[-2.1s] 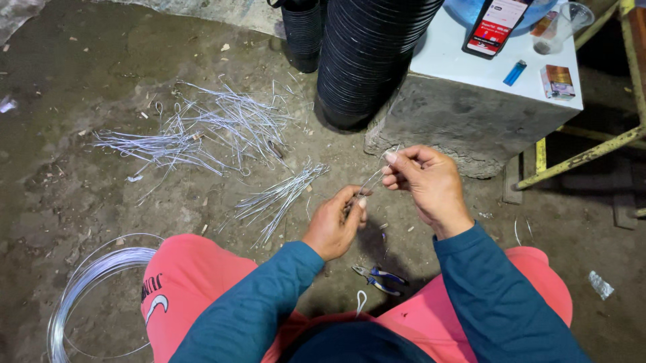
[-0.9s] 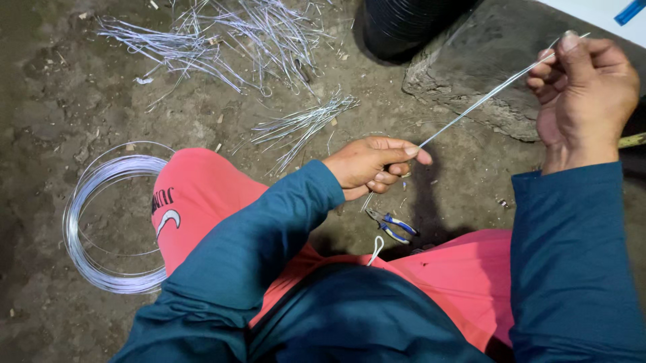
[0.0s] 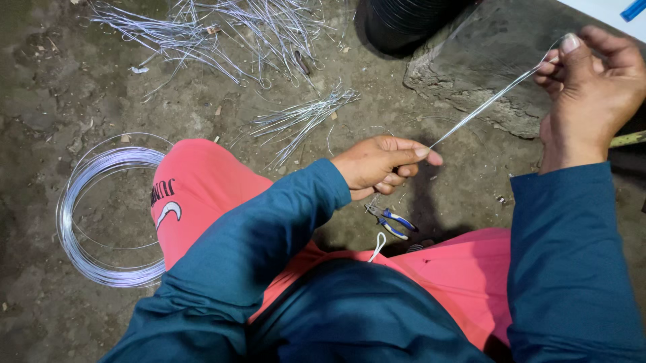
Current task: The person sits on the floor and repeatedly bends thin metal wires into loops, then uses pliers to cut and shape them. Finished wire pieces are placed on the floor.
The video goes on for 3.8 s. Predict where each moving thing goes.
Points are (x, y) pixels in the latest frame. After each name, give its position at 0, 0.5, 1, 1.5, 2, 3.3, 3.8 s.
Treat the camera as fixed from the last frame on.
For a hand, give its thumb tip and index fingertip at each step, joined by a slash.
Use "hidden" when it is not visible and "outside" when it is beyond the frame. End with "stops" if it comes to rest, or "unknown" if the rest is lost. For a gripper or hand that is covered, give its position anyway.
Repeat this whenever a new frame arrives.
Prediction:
bunch of thin silver wires: (459, 124) (456, 127) (455, 124) (464, 123) (450, 116) (441, 112) (435, 121)
left hand: (424, 153)/(439, 164) (422, 154)/(434, 167) (414, 151)/(421, 165) (410, 152)/(415, 167) (385, 142)/(386, 142) (432, 122)/(442, 103) (436, 124)/(440, 111)
right hand: (569, 47)/(585, 41) (567, 46)/(576, 41) (608, 45)/(581, 40) (579, 67)/(567, 69) (608, 62)/(604, 71) (453, 106)/(451, 118) (451, 111)/(452, 123)

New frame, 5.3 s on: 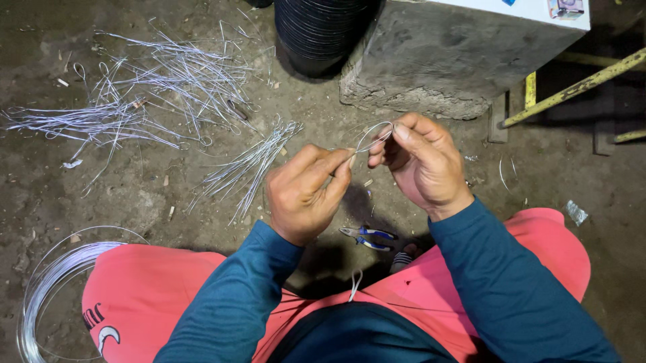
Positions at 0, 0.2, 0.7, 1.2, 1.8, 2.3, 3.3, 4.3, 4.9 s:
bunch of thin silver wires: (359, 150) (361, 150) (352, 146) (349, 144) (348, 165) (363, 180) (355, 175) (347, 168) (350, 178)
left hand: (346, 161)/(348, 151) (349, 160)/(350, 147) (345, 154)/(348, 150) (340, 152)/(343, 147) (344, 165)/(342, 158) (357, 188)/(359, 184) (347, 181)/(348, 175) (339, 170)/(338, 162) (343, 182)/(344, 180)
right hand: (403, 130)/(392, 136) (401, 125)/(393, 135) (376, 144)/(384, 131) (363, 146)/(365, 143) (361, 173)/(362, 166) (373, 173)/(367, 174) (367, 166)/(370, 160) (360, 175)/(363, 174) (359, 174)/(354, 178)

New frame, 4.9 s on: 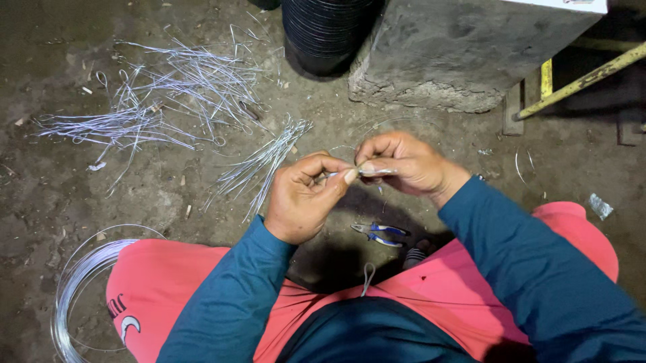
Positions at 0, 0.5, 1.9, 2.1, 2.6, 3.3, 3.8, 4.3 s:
bunch of thin silver wires: (356, 171) (343, 155) (351, 170) (354, 174) (353, 171) (349, 169) (359, 185) (356, 170)
left hand: (349, 176)/(350, 174) (338, 161)/(337, 152) (343, 177)/(346, 168) (346, 181)/(349, 173) (347, 178)/(347, 176) (346, 173)/(345, 177) (357, 189)/(359, 190) (349, 176)/(350, 178)
right hand: (366, 167)/(360, 172) (357, 163)/(350, 165) (359, 175)/(361, 165) (367, 180)/(369, 169) (373, 185)/(366, 167) (361, 181)/(355, 167) (366, 184)/(369, 187) (374, 182)/(374, 162)

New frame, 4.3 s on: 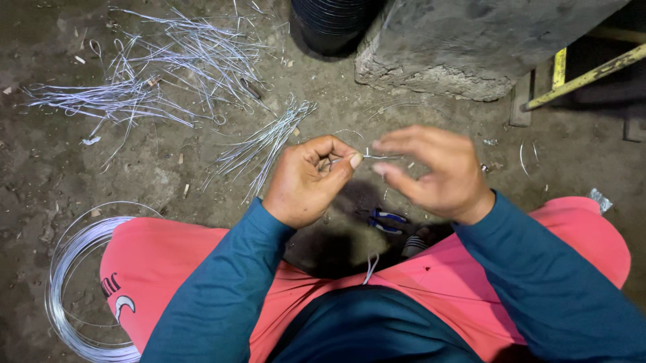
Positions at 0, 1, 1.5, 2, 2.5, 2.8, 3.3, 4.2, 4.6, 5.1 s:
bunch of thin silver wires: (363, 156) (371, 183) (373, 190) (372, 194) (318, 194) (320, 197) (351, 190) (363, 97) (368, 78) (374, 93)
blue-handled pliers: (383, 220) (383, 220) (383, 220) (383, 220) (383, 220) hidden hidden (373, 217) (366, 207) (374, 183)
left hand: (356, 162)/(356, 164) (363, 190)/(361, 183) (363, 201)/(362, 194) (362, 207)/(363, 195) (367, 210)/(362, 206) (358, 211)/(357, 202) (356, 192)/(354, 167) (340, 177)/(337, 171) (324, 164)/(321, 154) (318, 170)/(317, 161)
right hand: (383, 169)/(385, 148) (380, 190)/(383, 184) (383, 197)/(388, 203) (387, 199)/(385, 196) (393, 210)/(395, 203) (387, 219)/(390, 215) (358, 183)/(354, 182) (380, 215)/(381, 207) (368, 216)/(373, 204) (372, 202)/(383, 211)

